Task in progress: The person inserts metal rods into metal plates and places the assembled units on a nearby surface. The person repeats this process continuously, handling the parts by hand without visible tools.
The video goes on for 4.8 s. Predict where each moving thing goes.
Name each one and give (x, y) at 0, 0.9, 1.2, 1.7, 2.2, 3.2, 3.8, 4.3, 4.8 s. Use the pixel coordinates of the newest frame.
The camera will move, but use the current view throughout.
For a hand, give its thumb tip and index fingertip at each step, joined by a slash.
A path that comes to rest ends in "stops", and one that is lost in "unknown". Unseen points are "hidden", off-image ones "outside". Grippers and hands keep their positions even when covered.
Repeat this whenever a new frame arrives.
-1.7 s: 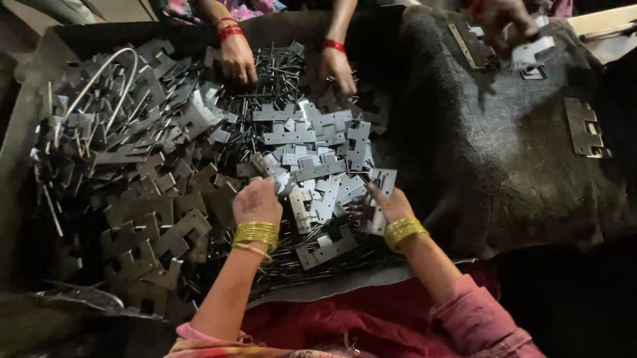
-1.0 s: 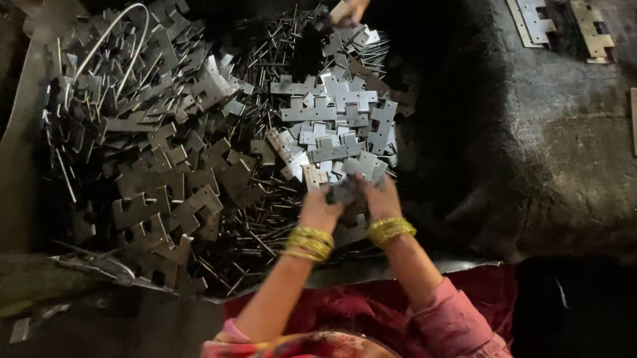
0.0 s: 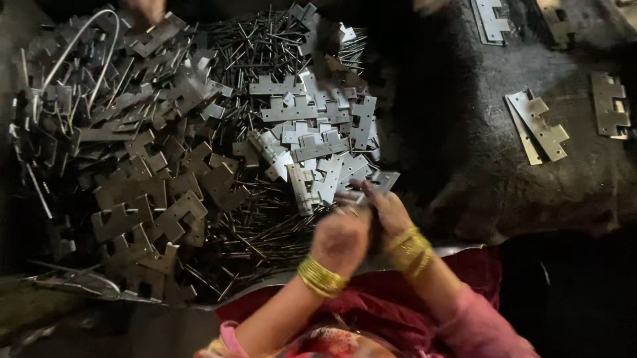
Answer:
notched metal hinge plate: (374, 189) (371, 203) (415, 186) (381, 202) (355, 184) (521, 120) stops
notched metal hinge plate: hidden (332, 161) (336, 164) (353, 189) (336, 199) (529, 118) stops
notched metal hinge plate: hidden hidden hidden hidden hidden hidden (362, 202) (371, 200) (337, 194)
notched metal hinge plate: hidden hidden hidden hidden hidden hidden (334, 184) (347, 191) (312, 211)
left hand: (357, 219)/(357, 213) (328, 158)/(323, 151) (343, 176)/(329, 157) (359, 170)/(353, 164) (331, 213)/(328, 200) (338, 174)/(330, 154) (331, 192)/(327, 188) (340, 181)/(334, 170) (306, 217)/(307, 206)
right hand: (379, 183)/(368, 181) (383, 198)/(381, 198) (415, 177)/(410, 177) (394, 181)/(381, 181) (353, 178)/(357, 167) (384, 193)/(386, 158) (374, 198)/(372, 197) (384, 176)/(369, 182) (329, 191)/(339, 167)

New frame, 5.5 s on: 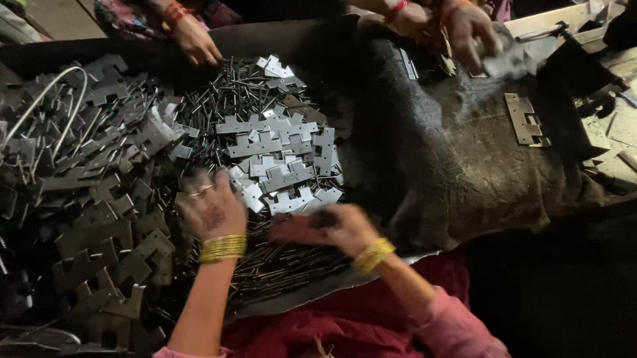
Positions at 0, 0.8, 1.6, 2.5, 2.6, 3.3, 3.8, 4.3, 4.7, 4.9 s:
notched metal hinge plate: (304, 229) (429, 132) stops
notched metal hinge plate: (309, 225) (441, 139) stops
notched metal hinge plate: hidden (335, 197) (382, 196) (314, 239) (310, 236) (351, 177) (464, 126) (468, 139) stops
notched metal hinge plate: hidden hidden (322, 202) (305, 194) (302, 208) (357, 175) (478, 136) (476, 142) stops
notched metal hinge plate: hidden hidden hidden hidden hidden hidden (263, 186) (337, 188) (326, 217) (330, 224)
left hand: (223, 191)/(213, 184) (296, 222)/(282, 204) (319, 215)/(317, 210) (311, 188)/(304, 166) (299, 196)/(288, 174) (180, 234)/(151, 222) (276, 185)/(265, 163) (280, 223)/(282, 207) (293, 199)/(294, 189) (290, 201)/(290, 187)
right hand: (322, 230)/(317, 215) (333, 188)/(326, 187) (383, 185)/(372, 187) (310, 216)/(302, 215) (306, 220)/(300, 217) (369, 196)/(371, 188) (423, 145)/(445, 140) (345, 183)/(339, 172) (333, 213)/(335, 208) (334, 230)/(330, 227)

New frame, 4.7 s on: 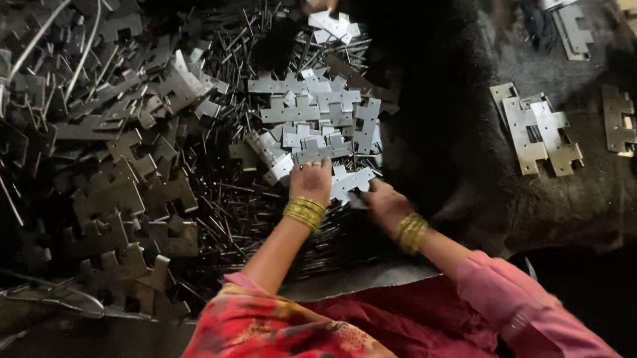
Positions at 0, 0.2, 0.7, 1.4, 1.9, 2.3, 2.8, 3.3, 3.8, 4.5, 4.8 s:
notched metal hinge plate: (360, 201) (364, 209) (408, 186) (362, 195) (344, 200) (319, 227) (576, 158) (552, 145) stops
notched metal hinge plate: (322, 152) (321, 153) (294, 181) (328, 182) (321, 213) (326, 224) (582, 155) (567, 123) stops
notched metal hinge plate: hidden hidden hidden hidden hidden hidden hidden (406, 181) (382, 170) (379, 202) (368, 211)
notched metal hinge plate: hidden hidden hidden hidden hidden hidden hidden (359, 199) (353, 191) (345, 213) (367, 188)
left hand: (323, 175)/(324, 163) (318, 175)/(320, 160) (291, 184)/(286, 176) (308, 185)/(305, 176) (323, 223)/(310, 213) (227, 203)/(216, 195) (228, 177)/(219, 149) (354, 236)/(370, 214) (339, 195)/(334, 196) (342, 187)/(342, 173) (366, 182)/(369, 163)
right hand: (365, 195)/(367, 189) (364, 214)/(360, 209) (403, 172)/(396, 168) (369, 178)/(347, 174) (335, 192)/(335, 181) (333, 224)/(328, 213) (541, 172)/(555, 163) (400, 181)/(387, 169) (393, 177)/(394, 177) (387, 180)/(373, 180) (379, 183)/(351, 186)

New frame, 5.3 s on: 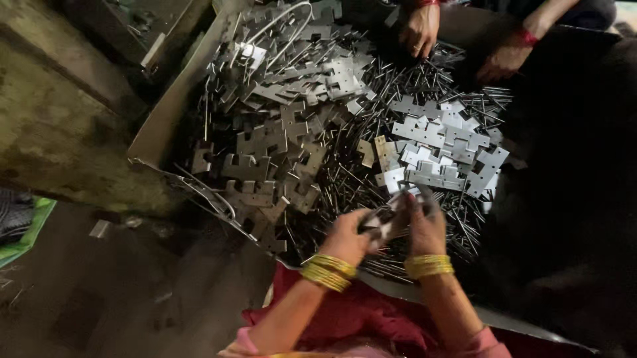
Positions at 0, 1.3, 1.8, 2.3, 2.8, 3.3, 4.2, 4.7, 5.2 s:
notched metal hinge plate: (410, 207) outside stops
notched metal hinge plate: (386, 219) outside stops
notched metal hinge plate: hidden hidden (488, 227) (448, 225) (391, 225) outside outside stops
notched metal hinge plate: hidden (443, 174) (435, 179) (426, 220) (380, 223) outside outside stops
notched metal hinge plate: hidden hidden hidden hidden hidden (325, 187) (428, 218) (478, 234) (454, 234)
notched metal hinge plate: hidden hidden hidden hidden hidden hidden (419, 187) (428, 187) (439, 242)
left hand: (376, 236)/(378, 220) (414, 183)/(402, 177) (427, 169)/(426, 167) (425, 233)/(411, 211) (365, 225)/(367, 204) (343, 206)/(329, 165) (399, 203)/(394, 201) (417, 190)/(412, 183) (429, 244)/(425, 225)
right hand: (408, 204)/(412, 190) (460, 205)/(464, 207) (486, 218)/(488, 216) (453, 221)/(439, 215) (399, 236)/(395, 226) outside (456, 209)/(456, 202) (487, 214)/(484, 215) (472, 226)/(450, 218)

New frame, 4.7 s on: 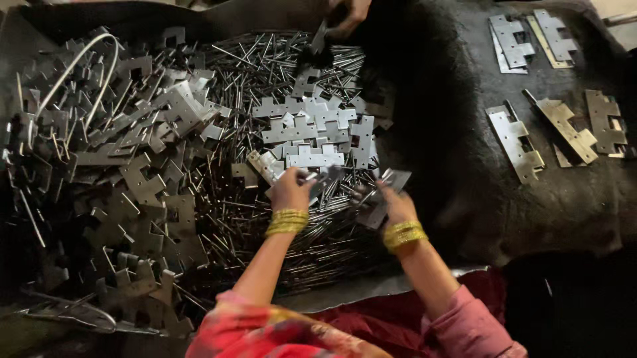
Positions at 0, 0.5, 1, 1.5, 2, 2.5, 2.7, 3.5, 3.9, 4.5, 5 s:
notched metal hinge plate: (383, 198) (362, 210) (317, 225) (452, 192) (616, 163) (566, 145) (512, 122) (540, 152) hidden hidden hidden
notched metal hinge plate: (320, 179) (344, 233) (299, 234) (462, 192) (630, 163) (578, 143) (522, 121) (546, 151) hidden hidden hidden
notched metal hinge plate: hidden hidden hidden hidden hidden (295, 234) (284, 216) (344, 192) (368, 183) (372, 212) (337, 209)
notched metal hinge plate: hidden hidden hidden hidden hidden hidden hidden (315, 160) (309, 169) (356, 204) (316, 234)
left hand: (312, 185)/(306, 180) (337, 238)/(325, 222) (279, 233)/(277, 212) (179, 239)/(179, 225) (239, 218)/(250, 192) (287, 222)/(282, 204) (293, 224)/(288, 211) (311, 162)/(311, 150) (298, 190)/(294, 177) (355, 188)/(353, 182) (305, 254)/(304, 240)
right hand: (378, 182)/(377, 183) (368, 201)/(349, 200) (321, 238)/(312, 227) (470, 207)/(474, 196) (620, 176)/outside (570, 152)/(596, 152) (517, 138)/(558, 132) (367, 195)/(367, 197) (361, 187)/(359, 179) (387, 187)/(369, 188) (324, 208)/(332, 187)

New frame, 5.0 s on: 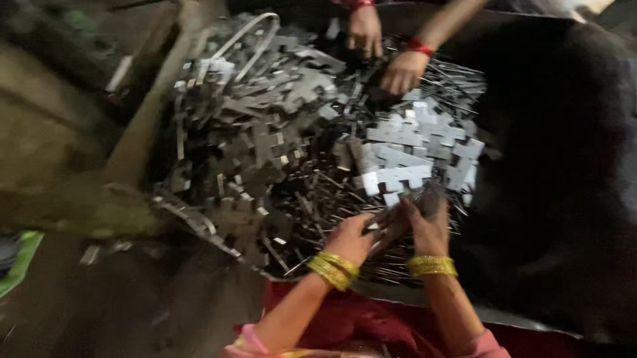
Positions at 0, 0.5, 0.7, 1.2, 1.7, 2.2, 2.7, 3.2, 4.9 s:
notched metal hinge plate: (420, 207) (477, 222) outside outside stops
notched metal hinge plate: (392, 223) (482, 221) outside outside stops
notched metal hinge plate: hidden hidden hidden (415, 233) (426, 234) (437, 235) (422, 233) (384, 247) outside
notched metal hinge plate: hidden hidden hidden (402, 179) (400, 165) (369, 175) (407, 223) (378, 243) outside
left hand: (375, 238)/(377, 226) (273, 224)/(280, 202) (267, 223)/(291, 208) (384, 234)/(374, 223) (391, 178)/(389, 174) (387, 181)/(383, 177) (409, 215)/(396, 189) (347, 219)/(347, 208) (390, 162)/(390, 155)
right hand: (406, 204)/(421, 187) (489, 238)/(489, 232) outside (415, 228)/(412, 221) (440, 204)/(438, 204) (443, 216)/(441, 210) (433, 217)/(412, 209) (394, 252)/(391, 239) (462, 195)/(467, 195)

